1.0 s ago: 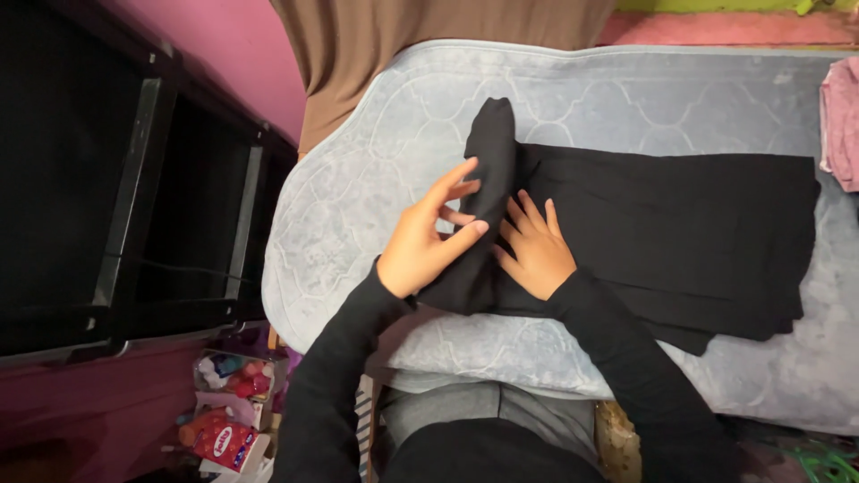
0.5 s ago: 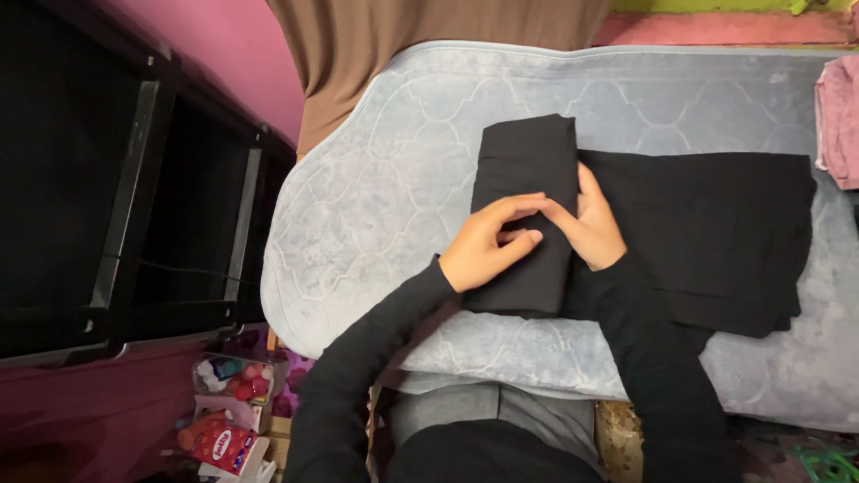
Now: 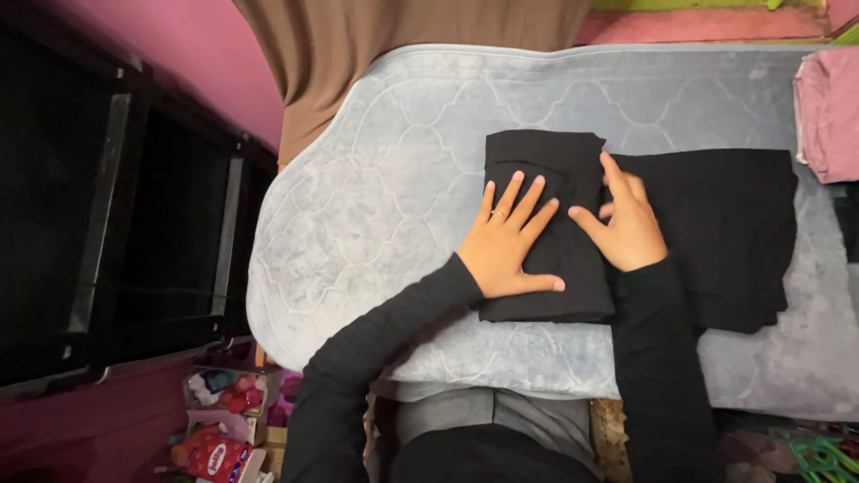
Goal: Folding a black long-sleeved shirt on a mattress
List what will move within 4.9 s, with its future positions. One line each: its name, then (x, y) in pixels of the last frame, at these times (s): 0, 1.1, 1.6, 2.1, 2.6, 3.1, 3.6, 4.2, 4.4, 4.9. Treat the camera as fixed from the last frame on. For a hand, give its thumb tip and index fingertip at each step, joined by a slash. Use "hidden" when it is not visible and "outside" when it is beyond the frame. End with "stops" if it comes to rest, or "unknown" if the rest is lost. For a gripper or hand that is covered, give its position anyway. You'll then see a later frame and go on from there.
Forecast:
black long-sleeved shirt: (636, 233) (643, 242) (635, 245) (597, 253) (608, 260) (626, 259) (625, 256) (635, 262) (640, 263) (606, 297)
left hand: (561, 287)/(553, 200) (544, 234)/(519, 169) (540, 232)/(506, 174) (493, 235)/(482, 181) (570, 274)/(596, 227) (586, 306)/(599, 249) (580, 294)/(584, 233) (537, 259)/(582, 229) (532, 232)/(575, 202) (487, 315)/(509, 293)
right hand: (576, 213)/(605, 154) (546, 260)/(562, 216) (545, 264)/(563, 221) (512, 276)/(524, 232) (685, 237)/(596, 215) (641, 250)/(644, 206) (608, 277)/(633, 234) (544, 365)/(573, 301) (557, 353)/(566, 307) (667, 409)/(647, 381)

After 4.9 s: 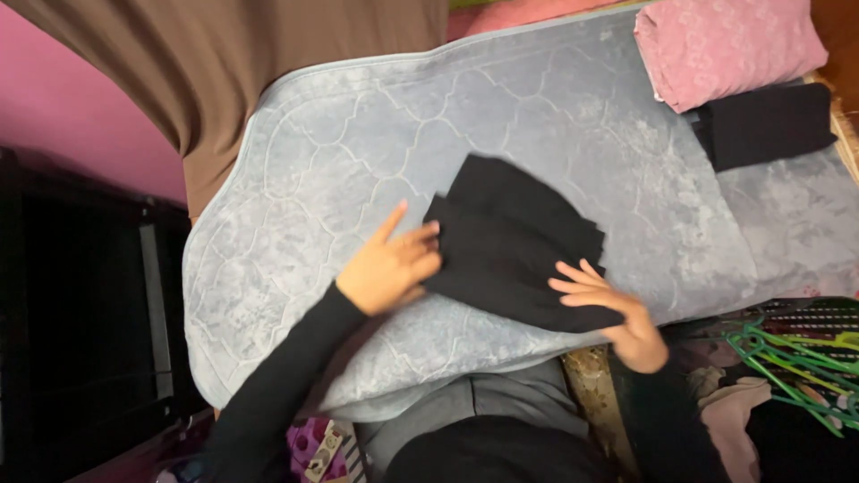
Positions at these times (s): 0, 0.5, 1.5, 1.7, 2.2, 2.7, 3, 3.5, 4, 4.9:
black long-sleeved shirt: (513, 241) (546, 204) (530, 184) (530, 186) (542, 195) (534, 221) (548, 224) (594, 214) (662, 202) (841, 44)
left hand: (417, 291)/(431, 264) (468, 167)/(443, 127) (522, 187)/(518, 144) (514, 185)/(491, 134) (504, 182)/(475, 141) (484, 190)/(474, 183) (488, 196)/(486, 201) (533, 195)/(538, 180) (572, 198)/(572, 168) (746, 63)/(732, 35)
right hand: (585, 322)/(564, 303) (620, 210)/(651, 181) (533, 190)/(548, 154) (545, 193)/(572, 158) (575, 206)/(607, 177) (598, 254)/(627, 216) (608, 262)/(642, 216) (655, 290)/(678, 258) (757, 249)/(738, 219) outside

